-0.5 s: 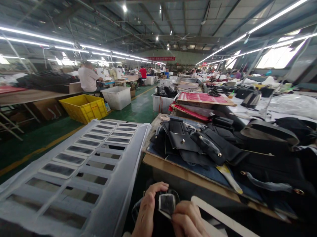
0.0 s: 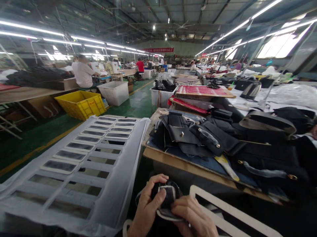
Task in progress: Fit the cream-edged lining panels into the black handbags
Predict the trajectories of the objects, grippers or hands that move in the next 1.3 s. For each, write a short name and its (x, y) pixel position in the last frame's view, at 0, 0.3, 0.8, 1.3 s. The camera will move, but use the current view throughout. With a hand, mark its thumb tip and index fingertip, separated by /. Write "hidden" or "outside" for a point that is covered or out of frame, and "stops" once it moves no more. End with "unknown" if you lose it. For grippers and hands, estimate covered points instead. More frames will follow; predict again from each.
cream-edged lining panel: (167, 201) (167, 208) hidden hidden
left hand: (162, 188)/(165, 185) (163, 187)/(165, 182) (153, 186)/(164, 183) (155, 184)/(161, 183)

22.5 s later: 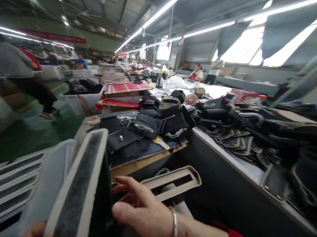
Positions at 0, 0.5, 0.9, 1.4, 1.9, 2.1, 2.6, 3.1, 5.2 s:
black handbag: (169, 188) (169, 188) (170, 190) (170, 193) (165, 194) (164, 194) (162, 196) (163, 197) (159, 186)
cream-edged lining panel: hidden (183, 157) (204, 148) (185, 155) (176, 165) (169, 171) (163, 174) (163, 190) (153, 189)
right hand: (108, 217)/(112, 180) (194, 198)/(177, 146) (213, 160)/(194, 131) (187, 167)/(179, 140) (184, 168)/(175, 149) (180, 175)/(170, 154) (176, 175)/(165, 163) (180, 195)/(159, 177) (151, 203)/(142, 191)

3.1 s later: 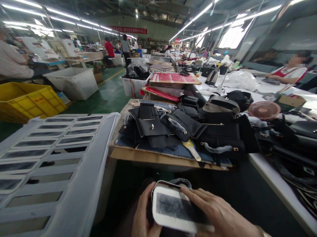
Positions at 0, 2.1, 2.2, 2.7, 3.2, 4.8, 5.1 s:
black handbag: (178, 217) (176, 199) (178, 201) (177, 203) (185, 205) (192, 217) (193, 217)
cream-edged lining panel: (181, 209) (170, 198) (170, 198) (169, 199) (177, 202) (188, 209) (190, 208)
left hand: (160, 212)/(153, 185) (152, 185)/(161, 184) (151, 187)/(160, 185) (150, 189)/(157, 186) (148, 186)/(157, 183) (151, 189)/(158, 186) unknown
right hand: (203, 235)/(180, 191) (162, 209)/(157, 191) (163, 208)/(156, 191) (164, 207)/(153, 190) (164, 207)/(153, 189) (159, 206)/(156, 199) (165, 208)/(158, 200)

